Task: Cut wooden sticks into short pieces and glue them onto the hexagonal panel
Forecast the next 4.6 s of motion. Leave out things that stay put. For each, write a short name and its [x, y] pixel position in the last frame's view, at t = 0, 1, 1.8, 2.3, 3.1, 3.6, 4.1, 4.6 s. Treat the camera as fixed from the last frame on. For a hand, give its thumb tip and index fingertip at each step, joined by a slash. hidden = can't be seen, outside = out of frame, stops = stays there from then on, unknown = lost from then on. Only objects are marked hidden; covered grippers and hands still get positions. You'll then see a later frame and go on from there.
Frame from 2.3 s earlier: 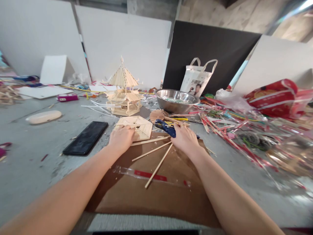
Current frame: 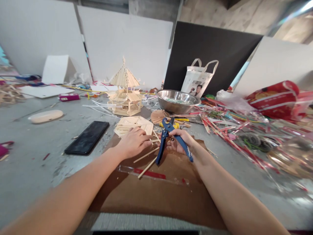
left hand: [150, 141]/[152, 137] [147, 143]/[141, 143] [143, 139]/[140, 140] [141, 137]/[138, 138] [134, 129]/[134, 128] [153, 148]/[152, 146] [148, 144]/[145, 145] [148, 142]/[148, 143]
right hand: [170, 135]/[163, 136] [168, 138]/[158, 137] [167, 138]/[157, 136] [167, 139]/[157, 136] [166, 139]/[156, 137] [166, 139]/[156, 137] [169, 137]/[159, 136] [169, 137]/[158, 135]

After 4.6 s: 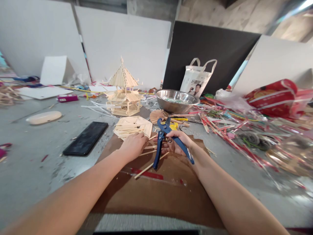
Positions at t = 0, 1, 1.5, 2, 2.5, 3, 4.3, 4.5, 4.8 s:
blue cutting pliers: [166, 134] [176, 128] [182, 125] [182, 124] [205, 112] hidden [176, 130] [176, 131] [171, 134]
long wooden stick: [151, 166] [151, 166] [159, 159] [159, 159] [161, 131] [158, 133] [157, 129] [150, 125] [154, 127]
left hand: [147, 142]/[147, 143] [156, 136]/[155, 136] [153, 159]/[152, 162] [149, 164]/[150, 166] [154, 142]/[153, 142] [158, 146]/[158, 145] [153, 146]/[151, 150] stops
right hand: [167, 137]/[156, 135] [178, 131]/[166, 128] [184, 127]/[170, 123] [183, 127]/[171, 123] [204, 112]/[194, 104] unknown

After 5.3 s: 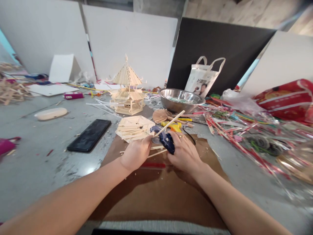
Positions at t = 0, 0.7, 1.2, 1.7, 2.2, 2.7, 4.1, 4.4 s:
blue cutting pliers: [165, 139] [164, 140] [164, 141] [163, 140] [162, 140] [165, 137] [174, 138] [174, 140]
long wooden stick: [165, 127] [172, 128] [171, 129] [168, 126] [165, 125] hidden hidden hidden
left hand: [150, 142]/[153, 137] [151, 143]/[152, 143] [152, 145]/[153, 143] [154, 143]/[155, 140] [153, 143]/[154, 143] [150, 140]/[147, 146] [137, 128]/[138, 126] [142, 132]/[144, 129]
right hand: [171, 150]/[168, 133] [170, 151]/[167, 136] [173, 151]/[169, 139] [170, 148]/[169, 142] [169, 148]/[169, 144] [170, 144]/[172, 137] [188, 147]/[183, 142] [187, 147]/[183, 144]

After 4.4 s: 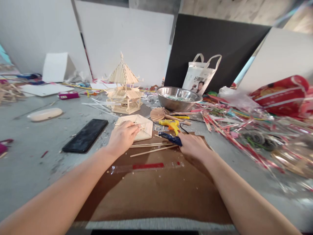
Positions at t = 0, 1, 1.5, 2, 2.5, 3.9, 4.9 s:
blue cutting pliers: [171, 138] [164, 137] [157, 141] [171, 135] [176, 137] [172, 140] [166, 135]
long wooden stick: hidden [154, 147] [156, 150] [154, 144] [157, 143] [156, 144] [150, 131]
left hand: [139, 130]/[141, 127] [161, 144]/[162, 145] [157, 144]/[157, 149] [154, 146]/[154, 151] [156, 149]/[154, 154] [157, 149]/[154, 155] [146, 138]/[145, 143]
right hand: [184, 145]/[180, 142] [165, 146]/[163, 139] [161, 149]/[159, 139] [170, 143]/[168, 132] [169, 147]/[165, 130] [169, 151]/[161, 133] [173, 145]/[167, 128]

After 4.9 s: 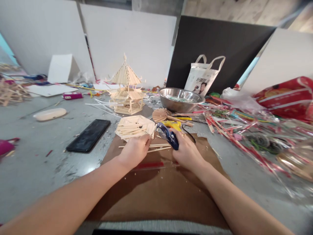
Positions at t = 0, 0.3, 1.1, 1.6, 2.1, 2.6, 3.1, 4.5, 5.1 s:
blue cutting pliers: [169, 136] [166, 138] [163, 141] [162, 141] [161, 139] [162, 139] [168, 135] [168, 135] [172, 132]
long wooden stick: [153, 133] [156, 134] [161, 137] [159, 135] [158, 134] hidden hidden hidden hidden
left hand: [148, 139]/[148, 144] [149, 141]/[150, 142] [151, 145]/[151, 145] [151, 145]/[150, 146] [151, 144]/[151, 146] [151, 144]/[150, 147] [145, 136]/[144, 138] [209, 210]/[207, 206] [202, 196]/[198, 196]
right hand: [176, 147]/[170, 130] [173, 150]/[167, 132] [172, 151]/[165, 138] [171, 150]/[169, 143] [170, 148]/[170, 143] [169, 146]/[170, 144] [170, 141]/[176, 137] [173, 142]/[175, 135] [175, 140]/[178, 132]

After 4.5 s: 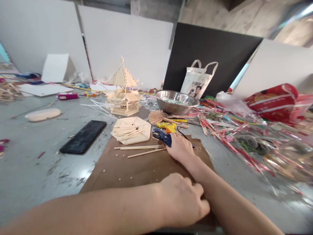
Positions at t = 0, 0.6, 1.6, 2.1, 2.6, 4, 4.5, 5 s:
blue cutting pliers: [163, 136] [167, 133] [173, 131] [173, 131] [170, 134] [171, 134] [171, 134] [174, 137]
long wooden stick: [147, 153] [147, 153] [147, 153] [147, 153] [154, 150] hidden hidden [152, 130]
left hand: [199, 207]/[198, 203] [193, 194]/[190, 195] [176, 169]/[176, 164] [148, 135]/[149, 134] [150, 154]/[148, 153] [133, 133]/[131, 136] [133, 132]/[131, 135] [153, 141]/[150, 143]
right hand: [168, 143]/[170, 137] [170, 141]/[173, 134] [173, 137]/[176, 129] [174, 138]/[176, 128] [170, 140]/[173, 130] [171, 139]/[173, 127] [171, 140]/[172, 128] [171, 144]/[168, 132]

